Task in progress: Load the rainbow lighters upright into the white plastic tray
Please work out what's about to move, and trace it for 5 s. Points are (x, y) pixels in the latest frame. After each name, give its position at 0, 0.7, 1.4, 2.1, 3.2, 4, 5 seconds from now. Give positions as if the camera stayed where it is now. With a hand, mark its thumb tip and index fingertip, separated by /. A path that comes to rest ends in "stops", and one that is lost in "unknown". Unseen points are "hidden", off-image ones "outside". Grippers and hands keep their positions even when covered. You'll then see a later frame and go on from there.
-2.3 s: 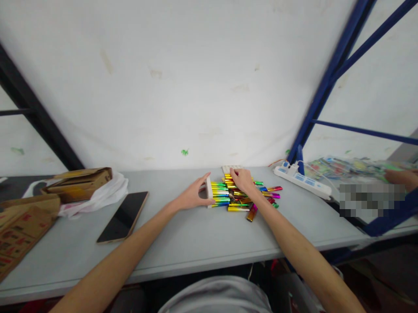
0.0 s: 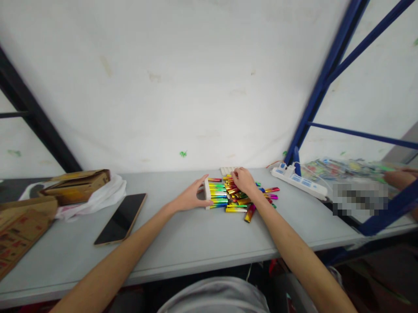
white plastic tray: (208, 192) (207, 192) (204, 193) (206, 193) (202, 193) (187, 179) (192, 175)
left hand: (213, 204)/(210, 174) (213, 205)/(210, 173) (209, 205)/(209, 176) (212, 204)/(211, 175) (206, 205)/(207, 177) (186, 190)/(182, 179) (193, 182)/(192, 177)
right hand: (233, 172)/(234, 176) (211, 182)/(207, 175) (217, 182)/(218, 186) (211, 189)/(211, 187) (207, 192)/(206, 190) (207, 193)/(208, 193) (237, 169)/(237, 173)

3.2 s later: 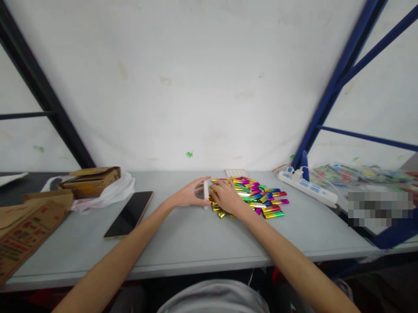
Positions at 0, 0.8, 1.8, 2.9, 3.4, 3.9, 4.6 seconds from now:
white plastic tray: (206, 193) (193, 179) (197, 175) stops
white plastic tray: (236, 173) (236, 173) (235, 173) (238, 171) (232, 167) (189, 194) (211, 188)
left hand: (210, 205)/(212, 177) (191, 190)/(187, 179) (198, 182)/(197, 177) (227, 176)/(227, 176) (217, 170)/(215, 170) (176, 200)/(170, 203) (198, 197)/(197, 198)
right hand: (211, 193)/(210, 191) (211, 193)/(212, 193) (242, 171)/(242, 174) (246, 170)/(245, 173) (248, 165)/(247, 171) (244, 175)/(238, 172) (248, 191)/(245, 191)

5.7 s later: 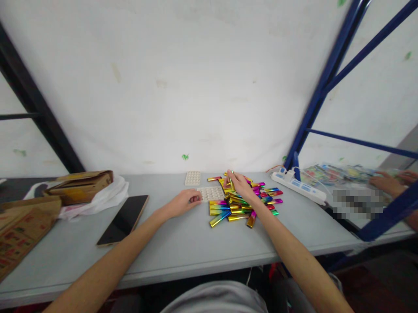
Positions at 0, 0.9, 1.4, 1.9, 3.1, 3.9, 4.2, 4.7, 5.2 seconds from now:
green-gold rainbow lighter: (231, 178) (222, 183) (217, 184) (201, 184) stops
gold rainbow lighter: hidden hidden hidden hidden hidden (231, 176) (228, 172) (219, 179) (214, 179)
left hand: (202, 202)/(199, 205) (205, 203)/(200, 191) stops
right hand: (227, 171)/(227, 184) (216, 182)/(223, 191) (211, 183)/(213, 187) (198, 181)/(202, 184) (229, 185)/(225, 182) (233, 183)/(234, 187) (228, 169)/(227, 174) (214, 174)/(221, 182) (208, 177)/(215, 187)

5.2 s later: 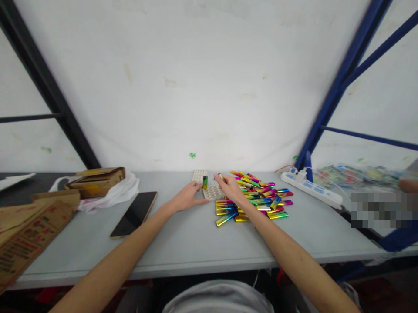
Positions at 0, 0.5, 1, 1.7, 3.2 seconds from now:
gold rainbow lighter: (221, 177) (221, 180) (218, 179) (209, 182) (205, 185)
right hand: (215, 175)/(222, 185) (215, 178)/(222, 187) (213, 179)/(217, 183) (206, 181)/(210, 184) (234, 175)/(232, 174)

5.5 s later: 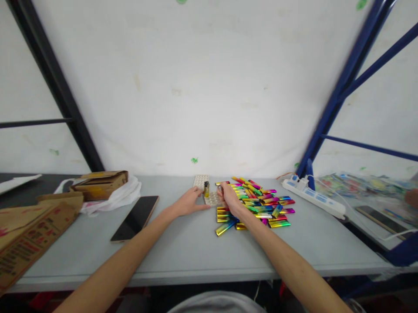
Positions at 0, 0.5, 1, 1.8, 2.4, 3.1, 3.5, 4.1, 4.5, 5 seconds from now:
gold rainbow lighter: (219, 188) (214, 189) (211, 192) (207, 192) stops
red-gold rainbow lighter: hidden hidden hidden (235, 179) (236, 178) (224, 185) (226, 190) (225, 190) (216, 192) (212, 193)
right hand: (219, 182)/(222, 194) (210, 186)/(211, 191) (212, 189)/(210, 189) (237, 175)/(236, 176) (237, 181)/(237, 180) (220, 180)/(220, 189) (219, 187)/(225, 195) (218, 189)/(223, 197) (212, 191)/(216, 197) (210, 195)/(213, 198)

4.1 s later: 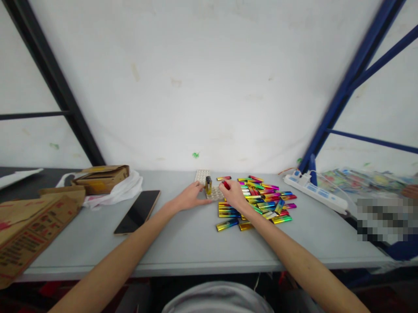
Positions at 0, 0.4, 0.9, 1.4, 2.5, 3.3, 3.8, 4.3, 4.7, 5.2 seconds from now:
red-gold rainbow lighter: (226, 184) (217, 186) (213, 188) (210, 189) stops
pink-gold rainbow lighter: (223, 178) (223, 178) (223, 178) (221, 179) (225, 180) (226, 185) (223, 180) (215, 187) (211, 191) (210, 193)
right hand: (219, 184)/(225, 191) (213, 185)/(218, 192) (211, 190)/(214, 192) (217, 182)/(220, 186) (224, 174)/(223, 180) (224, 179)/(228, 191) (220, 177)/(217, 182) (211, 186)/(215, 187) (206, 193)/(212, 191) (242, 181)/(241, 179)

